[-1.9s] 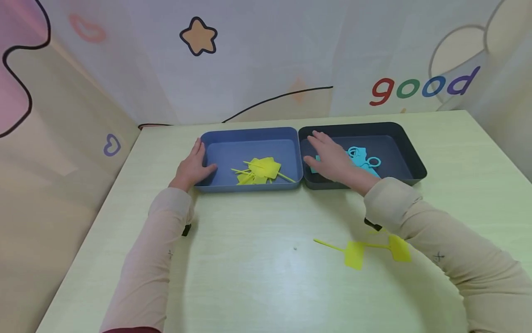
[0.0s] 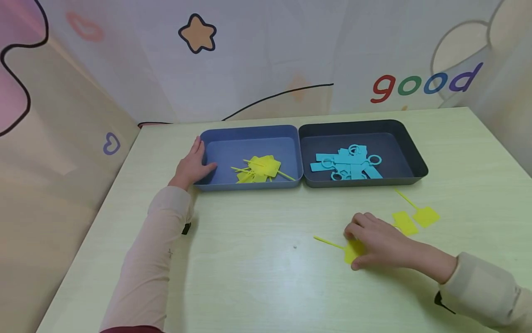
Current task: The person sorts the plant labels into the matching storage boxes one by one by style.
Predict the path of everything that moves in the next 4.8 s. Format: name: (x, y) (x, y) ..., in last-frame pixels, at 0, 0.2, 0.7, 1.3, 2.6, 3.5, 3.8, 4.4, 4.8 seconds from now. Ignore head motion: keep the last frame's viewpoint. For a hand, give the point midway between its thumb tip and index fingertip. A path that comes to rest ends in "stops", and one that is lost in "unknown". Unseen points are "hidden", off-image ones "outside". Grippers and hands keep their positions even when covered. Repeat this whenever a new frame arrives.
right hand: (346, 249) (347, 249) (348, 248) (346, 247) (346, 245) (347, 245) (347, 245) (321, 231) (314, 234)

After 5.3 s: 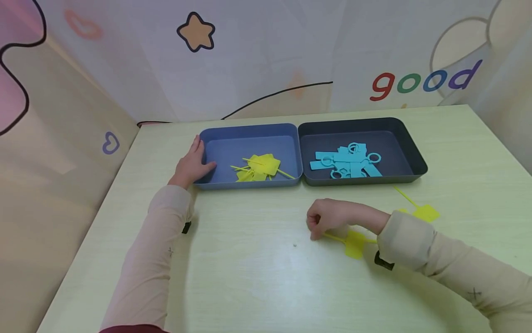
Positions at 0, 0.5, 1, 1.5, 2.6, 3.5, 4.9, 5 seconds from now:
yellow plastic plant label: (354, 244) (331, 233) (268, 183) (242, 159) (240, 173) stops
right hand: (313, 229) (306, 206) (292, 163) (276, 158) (275, 164) (369, 211) (394, 217) (394, 217)

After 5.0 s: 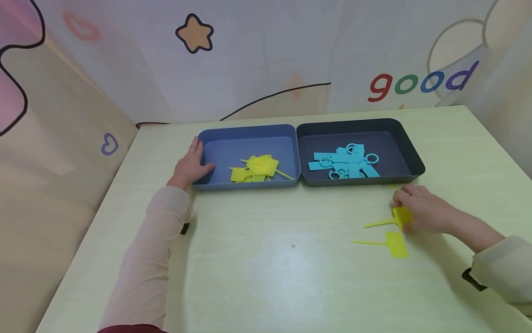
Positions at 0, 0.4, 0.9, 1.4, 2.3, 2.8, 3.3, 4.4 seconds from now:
yellow plastic plant label: (402, 217) (402, 221) (379, 205) (317, 164) (266, 165) stops
right hand: (392, 217) (395, 214) (376, 193) (321, 157) (277, 160) (276, 163) (278, 168) (331, 174)

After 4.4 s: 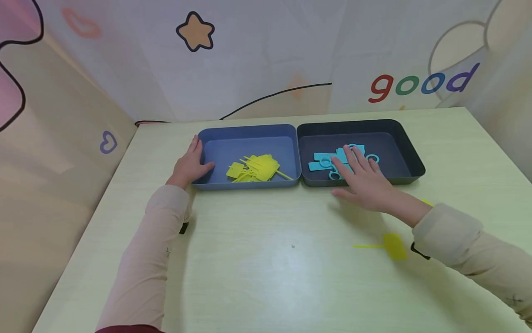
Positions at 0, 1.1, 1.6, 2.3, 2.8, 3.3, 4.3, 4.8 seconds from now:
yellow plastic plant label: (426, 203) (424, 206) (423, 206) (423, 207) (422, 209) (419, 189) (325, 147) (279, 154)
right hand: (331, 174) (416, 205) (414, 205) (413, 205) (418, 202) (414, 177) (330, 141) (289, 150)

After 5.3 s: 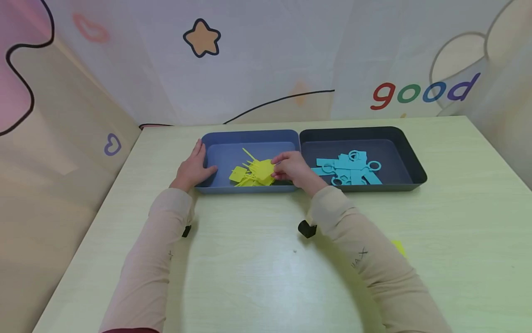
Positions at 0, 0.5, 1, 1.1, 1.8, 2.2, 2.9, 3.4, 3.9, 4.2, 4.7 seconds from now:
right hand: (275, 166) (276, 171) (276, 170) (276, 168) (308, 174) (340, 213) (379, 238) (383, 245) stops

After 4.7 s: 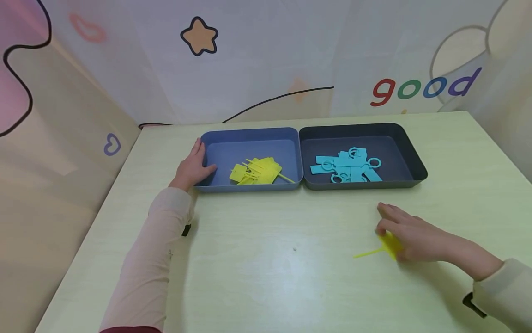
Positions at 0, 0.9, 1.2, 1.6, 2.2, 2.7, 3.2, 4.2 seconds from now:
yellow plastic plant label: (391, 246) (391, 246) (393, 251) (379, 233) (312, 166) (270, 166) (267, 169) (266, 169)
right hand: (383, 243) (383, 239) (385, 235) (373, 218) (317, 159) (281, 160) (278, 165) unknown

